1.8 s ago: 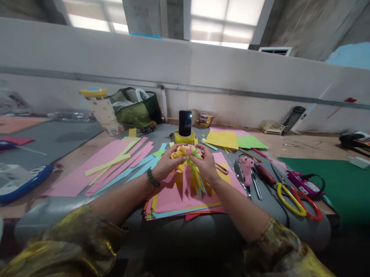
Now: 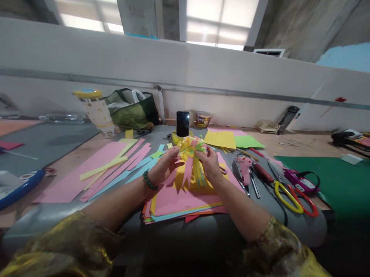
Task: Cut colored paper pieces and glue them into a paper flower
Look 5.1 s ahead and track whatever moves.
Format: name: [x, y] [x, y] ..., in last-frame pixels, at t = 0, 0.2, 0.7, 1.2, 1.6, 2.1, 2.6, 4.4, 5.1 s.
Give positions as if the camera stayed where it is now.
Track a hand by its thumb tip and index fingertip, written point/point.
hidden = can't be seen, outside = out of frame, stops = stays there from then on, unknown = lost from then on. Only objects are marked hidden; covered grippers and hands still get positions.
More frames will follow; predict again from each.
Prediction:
multicolored paper flower: [190, 148] [194, 146] [198, 146] [192, 147] [210, 139] [186, 150] [162, 133] hidden [164, 133]
left hand: [182, 147]/[185, 148] [176, 145]/[178, 146] [166, 138]/[164, 137] [188, 168]/[189, 159] [147, 121]/[141, 137] [191, 158]/[190, 152] [166, 137]/[163, 133] unknown
right hand: [194, 151]/[198, 146] [197, 149]/[200, 146] [201, 147]/[205, 143] [197, 149]/[203, 144] [212, 142]/[217, 139] [190, 152]/[195, 146] [184, 164]/[188, 179] [196, 143]/[178, 155] [175, 173]/[181, 165]

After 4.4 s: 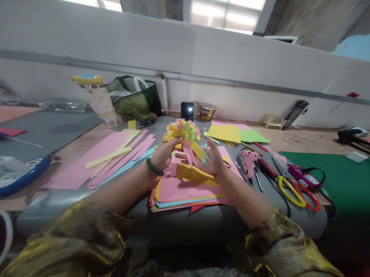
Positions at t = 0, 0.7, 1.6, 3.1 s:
multicolored paper flower: hidden [170, 124] [190, 144] [180, 131]
right hand: [203, 135]/[184, 147] [181, 164]/[186, 157] [190, 150]/[194, 135] [190, 167]/[187, 156]

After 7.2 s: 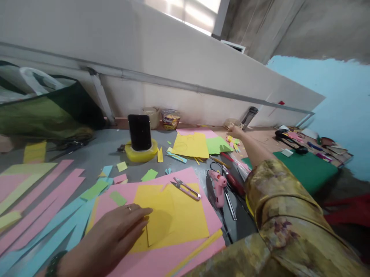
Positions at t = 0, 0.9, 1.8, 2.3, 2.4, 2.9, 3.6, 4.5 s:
yellow paper sheet: [191, 145] [189, 146] [216, 128] [207, 113] [204, 127] [203, 142] [206, 143] [206, 143]
left hand: [146, 219]/[153, 215] [145, 217]/[153, 218] [147, 217]/[153, 217] [146, 218]/[153, 216] [147, 218]/[153, 216] [148, 219]/[154, 215] [148, 220]/[154, 217] [152, 217]/[147, 220]

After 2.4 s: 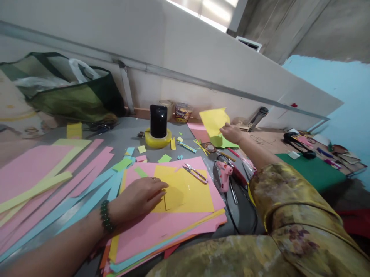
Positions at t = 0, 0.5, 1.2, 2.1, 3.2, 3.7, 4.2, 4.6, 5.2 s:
yellow paper sheet: [214, 122] [211, 136] [214, 138] stops
light blue paper strip: [66, 209] [66, 209] [66, 209] [66, 209] [66, 209] [66, 209] [66, 209] [69, 214] [53, 176]
pink paper strip: [68, 173] [68, 173] [68, 173] [68, 173] [86, 159] [77, 168] [62, 183] [37, 207] [37, 207]
left hand: [164, 189]/[167, 191] [164, 191]/[168, 190] [165, 191]/[168, 192] [167, 190]/[163, 192] [76, 175]/[71, 177] unknown
right hand: [224, 131]/[222, 132] [220, 142]/[224, 145] [213, 147]/[212, 148] [192, 237]/[189, 236] [200, 236]/[192, 232] [176, 212]/[171, 211] [168, 187]/[164, 192] [168, 187]/[163, 191] [167, 185]/[164, 188]

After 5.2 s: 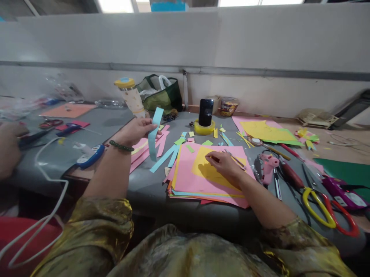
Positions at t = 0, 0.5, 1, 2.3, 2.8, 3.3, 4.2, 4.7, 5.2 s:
light blue paper strip: [164, 158] [164, 158] [160, 159] [152, 137] [150, 125] [206, 134] [210, 149] [210, 150] [211, 162]
light blue paper strip: [154, 132] [160, 147] [173, 139] [161, 142] stops
left hand: [160, 125]/[158, 130] [172, 140]/[171, 138] [171, 152]/[171, 141] [154, 141]/[156, 136] [151, 118]/[156, 114] [209, 142]/[211, 138] [215, 145]/[216, 152] [218, 149]/[218, 154] [220, 155]/[217, 166]
right hand: [207, 158]/[204, 161] [208, 158]/[204, 161] [207, 159]/[203, 162] [207, 162]/[202, 164] [207, 155]/[201, 153] [206, 156]/[201, 158] [207, 152]/[213, 162] [206, 153]/[217, 164] [212, 148]/[217, 147]

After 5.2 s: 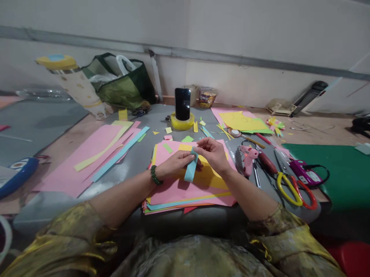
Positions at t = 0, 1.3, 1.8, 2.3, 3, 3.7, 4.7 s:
light blue paper strip: [191, 167] [149, 150] [112, 155] [97, 120] [168, 153] hidden [180, 157]
pink paper strip: [115, 150] hidden [118, 134] [103, 129] [180, 161] [175, 165] [194, 150]
left hand: [201, 156]/[199, 168] [168, 129]/[165, 137] [124, 143]/[114, 141] [115, 126]/[106, 127] [188, 162]/[177, 168] unknown
right hand: [192, 148]/[197, 145] [196, 148]/[196, 156] [189, 152]/[194, 160] [186, 157]/[192, 164] [193, 138]/[195, 146] [193, 142]/[194, 151] [192, 145]/[192, 153]

